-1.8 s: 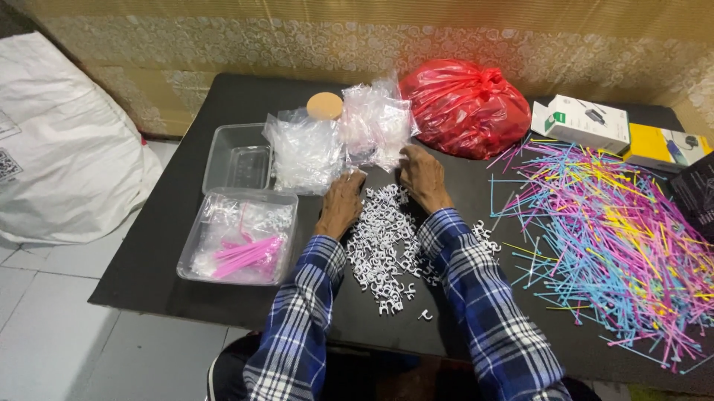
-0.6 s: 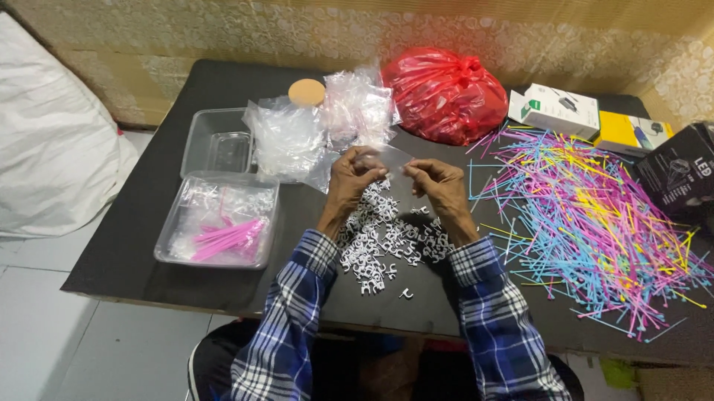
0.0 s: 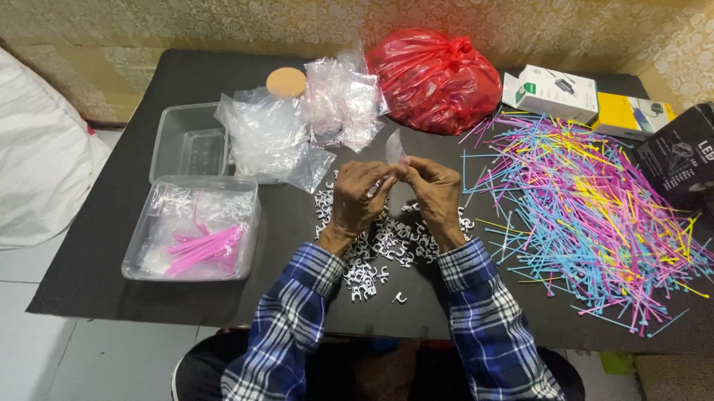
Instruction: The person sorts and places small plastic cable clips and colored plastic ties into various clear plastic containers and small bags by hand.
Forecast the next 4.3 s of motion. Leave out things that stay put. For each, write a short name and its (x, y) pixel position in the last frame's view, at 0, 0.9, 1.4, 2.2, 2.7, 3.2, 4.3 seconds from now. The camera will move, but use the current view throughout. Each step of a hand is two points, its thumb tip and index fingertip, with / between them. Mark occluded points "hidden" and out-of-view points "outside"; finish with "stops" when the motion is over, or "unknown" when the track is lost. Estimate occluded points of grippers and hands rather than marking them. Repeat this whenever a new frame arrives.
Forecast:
small clear zip bag: (395, 150) (397, 166) (392, 171) (390, 168) (390, 166) (386, 167) (321, 192)
left hand: (396, 178)/(395, 170) (382, 186)/(393, 170) (391, 181)/(389, 180) (391, 181)/(384, 180) (391, 180)/(383, 179) (383, 180)/(379, 184) (316, 205)/(314, 201)
right hand: (391, 166)/(395, 159) (403, 191)/(393, 174) (403, 180)/(399, 173) (401, 177)/(393, 174) (404, 175)/(396, 174) (399, 177)/(393, 175) (365, 202)/(357, 189)

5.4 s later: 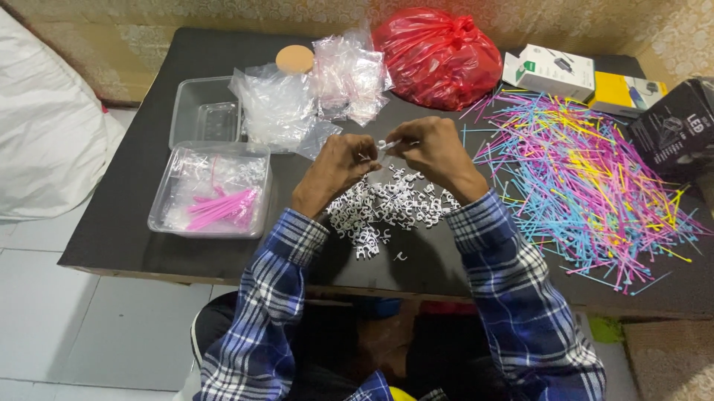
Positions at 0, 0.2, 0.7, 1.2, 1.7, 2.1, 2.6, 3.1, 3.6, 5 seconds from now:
small clear zip bag: (380, 156) (387, 159) (385, 163) (384, 164) (380, 161) (376, 161) (370, 162) (375, 163) (370, 165) (359, 140)
white cable clip: hidden hidden hidden hidden hidden (398, 171) (406, 155) hidden hidden hidden
left hand: (380, 168)/(377, 161) (386, 169)/(382, 162) (388, 163)/(384, 159) (385, 162)/(383, 157) (378, 162)/(376, 155) (372, 164)/(369, 157) (372, 166)/(369, 158) (376, 168)/(374, 161) (367, 166)/(365, 155) (357, 152)/(347, 132)
right hand: (390, 150)/(386, 140) (395, 149)/(386, 142) (389, 142)/(386, 138) (395, 148)/(383, 148) (409, 139)/(399, 127) (409, 183)/(397, 169) (405, 162)/(403, 153) (385, 161)/(375, 142) (376, 180)/(367, 167) (367, 140)/(369, 131)

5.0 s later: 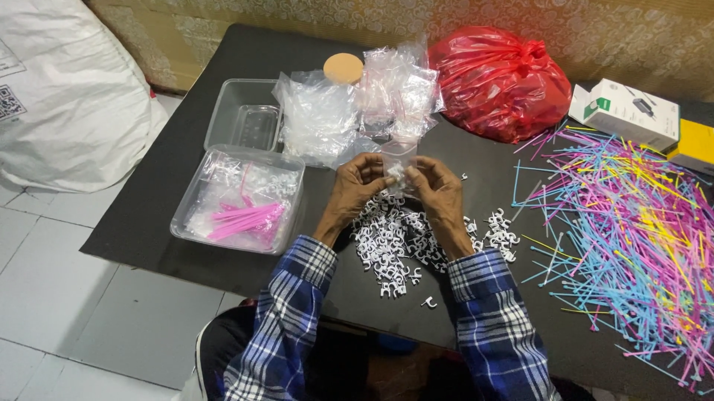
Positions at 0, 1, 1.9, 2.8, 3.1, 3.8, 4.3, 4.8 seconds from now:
small clear zip bag: (398, 167) (403, 164) (382, 170) (233, 171) (224, 173) (222, 175) (220, 173) (217, 171)
left hand: (394, 180)/(386, 156) (396, 179)/(387, 158) (367, 176)/(366, 173) (200, 184)/(200, 184) (199, 180)/(204, 182) (201, 181)/(197, 181) (198, 180)/(195, 179) (193, 178)/(189, 176)
right hand: (408, 171)/(411, 159) (403, 177)/(408, 159) (384, 189)/(391, 167) (230, 174)/(252, 155) (241, 178)/(248, 150) (245, 194)/(236, 189) (244, 193)/(237, 180) (243, 189)/(234, 177)

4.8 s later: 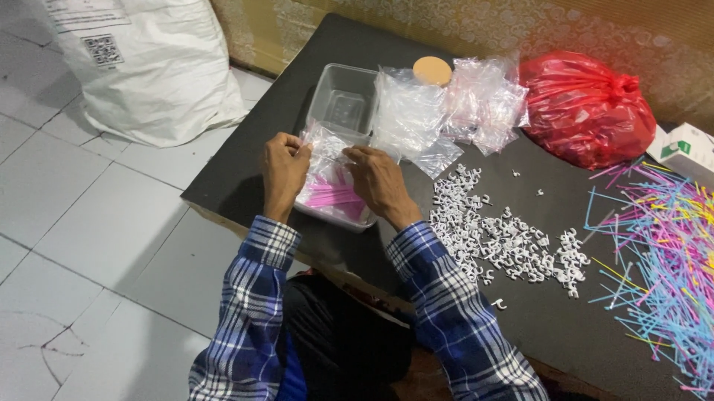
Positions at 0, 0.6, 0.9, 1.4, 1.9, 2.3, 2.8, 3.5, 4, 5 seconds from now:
larger clear plastic bag: hidden hidden hidden (410, 126) (438, 132) (494, 141) (538, 178) (585, 210) (591, 225) (638, 250)
left hand: (308, 147)/(303, 145) (316, 136)/(309, 128) (378, 151)/(380, 144) (381, 157)/(395, 144) (406, 136)/(415, 116) (465, 132)/(444, 129) (525, 176)/(511, 169) (574, 219)/(564, 219) (573, 215)/(571, 220) (642, 284)/(647, 258)
right hand: (348, 165)/(341, 153) (367, 147)/(362, 142) (409, 136)/(412, 121) (414, 137)/(410, 136) (472, 116)/(463, 113) (537, 140)/(526, 135) (595, 173)/(570, 167) (595, 225)/(603, 197) (600, 247)/(598, 242) (642, 263)/(641, 263)

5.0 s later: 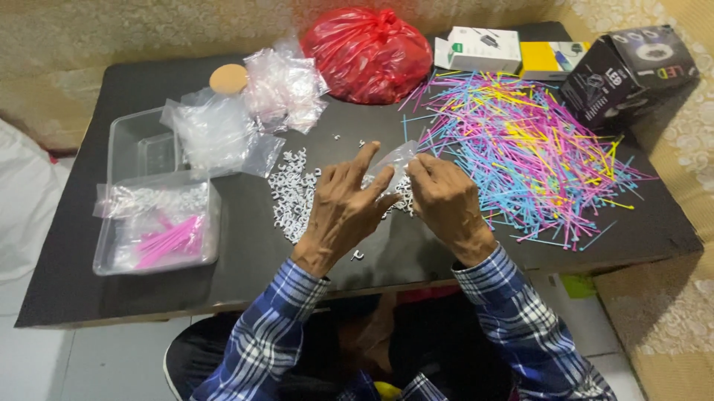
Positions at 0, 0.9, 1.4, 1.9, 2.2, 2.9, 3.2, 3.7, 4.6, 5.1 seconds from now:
larger clear plastic bag: (395, 164) (394, 172) (405, 176) (424, 174) (421, 171) (419, 173) (412, 176) (414, 177) (418, 176) (415, 171)
blue plastic tie: hidden hidden hidden hidden hidden (501, 168) (487, 162) (478, 177) (439, 158) (428, 160)
left hand: (400, 191)/(391, 170) (370, 192)/(382, 194) (382, 186)/(388, 188) (404, 181)/(406, 184) (402, 179)/(402, 180) (400, 180)/(400, 181) (395, 183)/(396, 184) (396, 183)/(396, 186) (404, 180)/(403, 183) (397, 173)/(397, 175)
right hand: (413, 170)/(411, 170) (404, 193)/(400, 177) (425, 198)/(418, 173) (490, 191)/(482, 181) (498, 173)/(496, 165) (500, 172)/(500, 165) (474, 167)/(478, 159) (482, 186)/(477, 175) (473, 162)/(463, 154) (474, 147)/(467, 146)

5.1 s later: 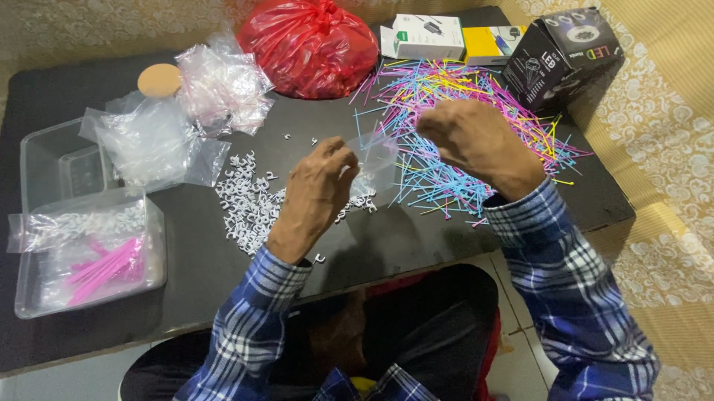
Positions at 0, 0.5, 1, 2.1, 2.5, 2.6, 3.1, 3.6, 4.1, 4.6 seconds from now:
larger clear plastic bag: (371, 163) (360, 165) (356, 169) (361, 171) (359, 172) (358, 172) (360, 172) (362, 174) (366, 170) (371, 170)
blue plastic tie: hidden hidden hidden hidden hidden hidden hidden hidden (442, 129) (379, 147)
left hand: (354, 167)/(354, 169) (344, 171)/(343, 173) (341, 173)/(342, 178) (346, 177)/(347, 179) (344, 177)/(343, 178) (342, 177)/(342, 178) (343, 177)/(345, 179) (346, 178)/(347, 179) (350, 173)/(350, 176) (358, 171)/(352, 170)
right hand: (428, 135)/(421, 133) (436, 158)/(431, 162) (440, 165)/(436, 162) (446, 153)/(447, 150) (451, 151)/(449, 141) (455, 154)/(446, 154) (446, 155)/(442, 154) (459, 150)/(455, 147) (435, 127)/(440, 125) (398, 136)/(419, 155)

